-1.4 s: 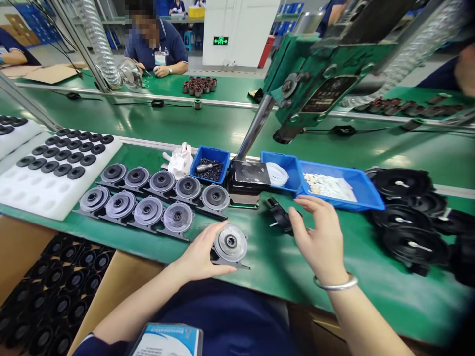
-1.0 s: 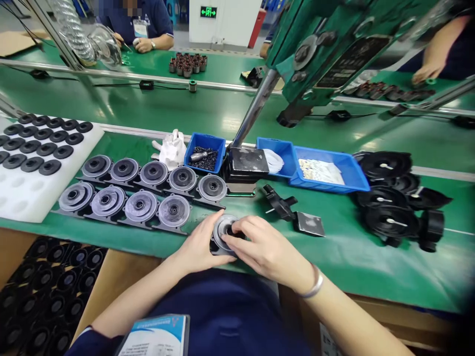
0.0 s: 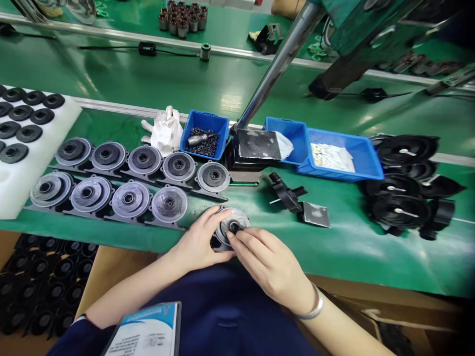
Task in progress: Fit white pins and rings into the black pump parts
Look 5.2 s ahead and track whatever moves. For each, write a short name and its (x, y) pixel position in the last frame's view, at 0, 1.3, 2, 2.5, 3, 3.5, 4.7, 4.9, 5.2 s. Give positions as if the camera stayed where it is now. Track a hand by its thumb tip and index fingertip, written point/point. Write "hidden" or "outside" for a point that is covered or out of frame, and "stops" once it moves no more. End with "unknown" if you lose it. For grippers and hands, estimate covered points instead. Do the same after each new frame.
round grey-faced pump cover: (232, 227) (227, 215) (219, 210) stops
metal-handled hand tool: (197, 139) hidden hidden (48, 95) (24, 119) (24, 123) (37, 131) (6, 103) (66, 123)
left hand: (232, 253)/(230, 212) (228, 238)/(225, 211) (174, 237)/(175, 219) (4, 199)/(27, 182) (12, 194)/(39, 183) (9, 194)/(39, 185) (14, 192)/(45, 185) stops
right hand: (240, 252)/(229, 237) (195, 136)/(191, 135) (195, 129)/(192, 134) (35, 86)/(35, 80) (28, 130)/(24, 126) (29, 133)/(25, 129) (42, 138)/(37, 135) (11, 111)/(10, 107) (66, 128)/(63, 125)

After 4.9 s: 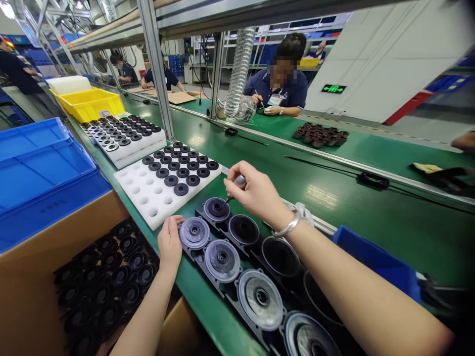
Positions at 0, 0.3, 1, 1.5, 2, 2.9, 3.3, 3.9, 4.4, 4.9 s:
metal-handled hand tool: (237, 185) (255, 207) (281, 207) (307, 239) (306, 248) (363, 300) outside outside outside hidden
right hand: (228, 185)/(231, 184) (245, 206)/(248, 205) (267, 207)/(272, 206) (296, 238)/(302, 240) (294, 246)/(303, 248) (343, 296)/(352, 298) (429, 315)/(460, 330) outside outside unknown

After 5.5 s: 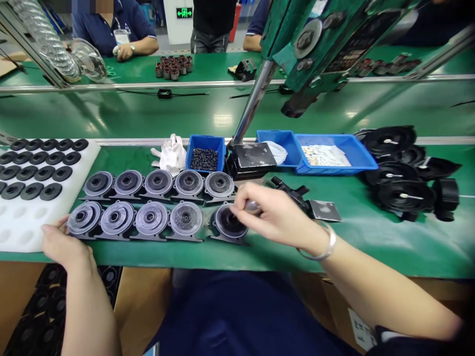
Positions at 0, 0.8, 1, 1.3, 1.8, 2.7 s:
metal-handled hand tool: (250, 208) (184, 204) (183, 206) (179, 214) (139, 203) (86, 201)
right hand: (238, 210)/(243, 213) (178, 209)/(178, 209) (178, 210)/(176, 212) (175, 216)/(174, 219) (131, 208)/(133, 208) (76, 207)/(82, 205)

